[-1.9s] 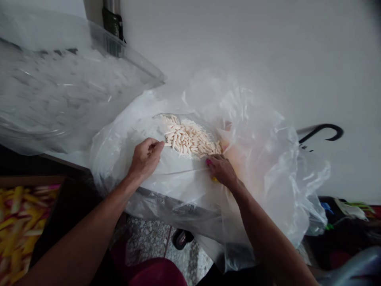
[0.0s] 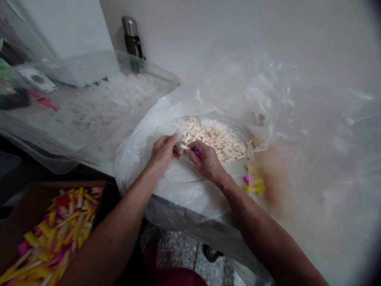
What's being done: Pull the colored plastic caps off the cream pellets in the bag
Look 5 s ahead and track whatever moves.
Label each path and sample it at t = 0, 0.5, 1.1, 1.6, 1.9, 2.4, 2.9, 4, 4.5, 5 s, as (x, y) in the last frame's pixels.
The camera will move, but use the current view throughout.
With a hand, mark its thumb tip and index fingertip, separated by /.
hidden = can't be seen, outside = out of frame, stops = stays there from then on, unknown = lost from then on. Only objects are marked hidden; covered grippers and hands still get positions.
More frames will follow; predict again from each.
pink plastic cap: (198, 152) (190, 133) (189, 140) (187, 143) (185, 143) (183, 143) (181, 143) hidden hidden (162, 157)
cream pellet: (185, 147) (171, 137) (177, 140) hidden hidden hidden hidden hidden hidden hidden
left hand: (179, 133)/(177, 142) (172, 127)/(171, 138) (179, 132)/(174, 142) (183, 133)/(174, 145) (184, 133)/(176, 144) (180, 133)/(172, 143) (180, 133)/(173, 144) (167, 135)/(167, 133) (171, 143)/(170, 143) (170, 129)/(167, 137)
right hand: (186, 150)/(187, 152) (187, 136)/(182, 132) (187, 142)/(182, 139) (183, 146)/(182, 144) (182, 143)/(184, 147) (183, 144)/(184, 148) (184, 141)/(186, 149) (183, 145)/(184, 147) (186, 142)/(188, 144) (182, 145)/(183, 147)

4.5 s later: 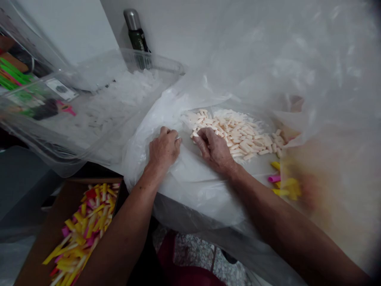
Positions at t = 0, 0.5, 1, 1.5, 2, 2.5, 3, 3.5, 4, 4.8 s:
pink plastic cap: hidden (169, 155) (174, 161) (172, 157) (174, 158) (184, 170) (197, 192) (197, 194) hidden hidden
yellow plastic cap: hidden hidden hidden hidden hidden (271, 158) (237, 173) (238, 174) (235, 176) (232, 178)
cream pellet: (194, 136) (191, 139) (186, 138) (180, 133) (192, 143) (204, 154) (219, 167) (222, 172) hidden hidden
left hand: (180, 139)/(179, 140) (176, 124)/(174, 133) (184, 127)/(178, 138) (184, 127)/(181, 136) (182, 131)/(179, 138) (202, 142)/(195, 149) (224, 160)/(214, 170) (225, 164)/(218, 172) (228, 166)/(220, 173) (225, 172)/(224, 178)
right hand: (195, 137)/(198, 139) (189, 142)/(192, 144) (191, 143)/(185, 136) (218, 127)/(215, 123) (280, 166)/(282, 168) (269, 158)/(268, 153) (241, 181)/(242, 171) (242, 182)/(241, 174) (244, 174)/(246, 195) (241, 172)/(244, 194)

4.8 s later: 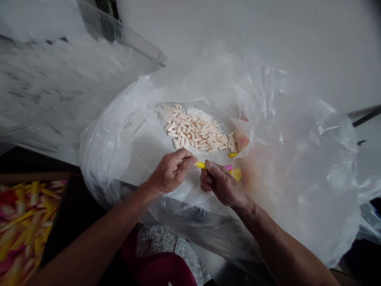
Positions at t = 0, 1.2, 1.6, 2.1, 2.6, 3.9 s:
cream pellet: hidden hidden hidden (214, 152) (207, 158) (187, 150)
left hand: (196, 160)/(194, 165) (142, 123)/(139, 123) (144, 126)/(141, 124) (177, 146)/(173, 143) (189, 163)/(186, 161) (190, 156)/(189, 152)
right hand: (208, 160)/(207, 178) (214, 154)/(215, 154) (215, 157)/(214, 158) (217, 156)/(215, 157) (212, 162)/(209, 158) (233, 155)/(229, 155)

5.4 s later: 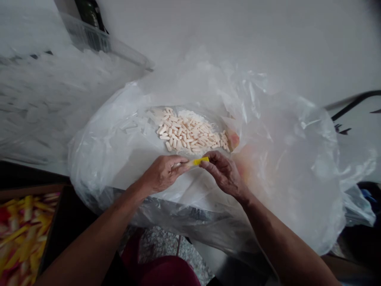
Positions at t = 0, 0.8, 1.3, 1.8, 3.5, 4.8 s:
left hand: (190, 166)/(190, 165) (191, 170)/(190, 170) (190, 170)/(189, 171) (187, 166)/(187, 164) outside (145, 123)/(147, 130)
right hand: (203, 163)/(203, 162) (203, 163)/(203, 168) (201, 164)/(202, 169) (207, 154)/(205, 167) (223, 157)/(220, 150) (167, 149)/(173, 150)

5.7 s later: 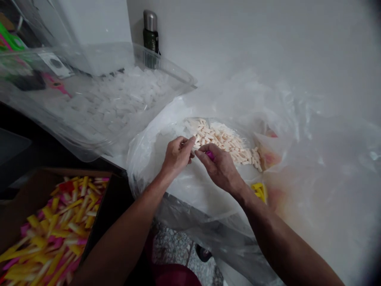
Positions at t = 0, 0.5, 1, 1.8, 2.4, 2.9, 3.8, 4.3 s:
pink plastic cap: (210, 156) (209, 145) (203, 147) (202, 143) (208, 139) (209, 143) (214, 142) (215, 143)
clear plastic tube: (187, 147) (193, 150) (194, 151) (196, 149) hidden hidden hidden (206, 155)
left hand: (197, 137)/(191, 149) (197, 132)/(197, 145) (202, 139)/(199, 149) (201, 138)/(202, 144) (208, 141)/(207, 146) (210, 149)/(210, 150) (215, 143)/(212, 159) (210, 144)/(212, 160)
right hand: (197, 153)/(198, 155) (219, 131)/(213, 135) (211, 134)/(201, 137) (210, 137)/(205, 127) (214, 134)/(211, 126) (214, 133)/(213, 130) (219, 133)/(214, 128) (221, 134)/(214, 127)

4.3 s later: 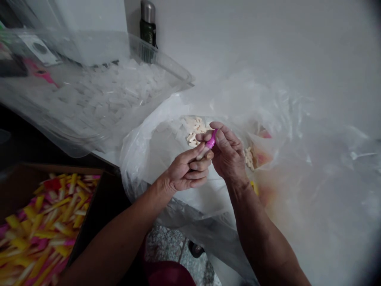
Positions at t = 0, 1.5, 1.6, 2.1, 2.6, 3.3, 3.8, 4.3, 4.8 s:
pink plastic cap: (211, 141) (200, 135) (181, 121) (164, 124) (168, 128) (197, 153) (196, 149) (199, 151) (200, 152)
yellow plastic cap: hidden hidden hidden hidden hidden hidden (249, 187) (247, 174) (228, 169)
cream pellet: hidden hidden hidden hidden (213, 153) (212, 158) (208, 153) (211, 159) (215, 165)
left hand: (206, 141)/(208, 158) (199, 142)/(199, 143) (182, 129)/(183, 130) (162, 128)/(163, 130) (177, 133)/(174, 137) (208, 162)/(203, 165) (207, 157)/(204, 161) (214, 161)/(211, 163) (218, 163)/(209, 168)
right hand: (218, 132)/(211, 125) (216, 133)/(209, 129) (212, 140)/(210, 137) (203, 155)/(202, 154) (215, 154)/(212, 157) (213, 156)/(216, 166) (248, 190)/(239, 183) (243, 175)/(242, 173) (224, 173)/(222, 166)

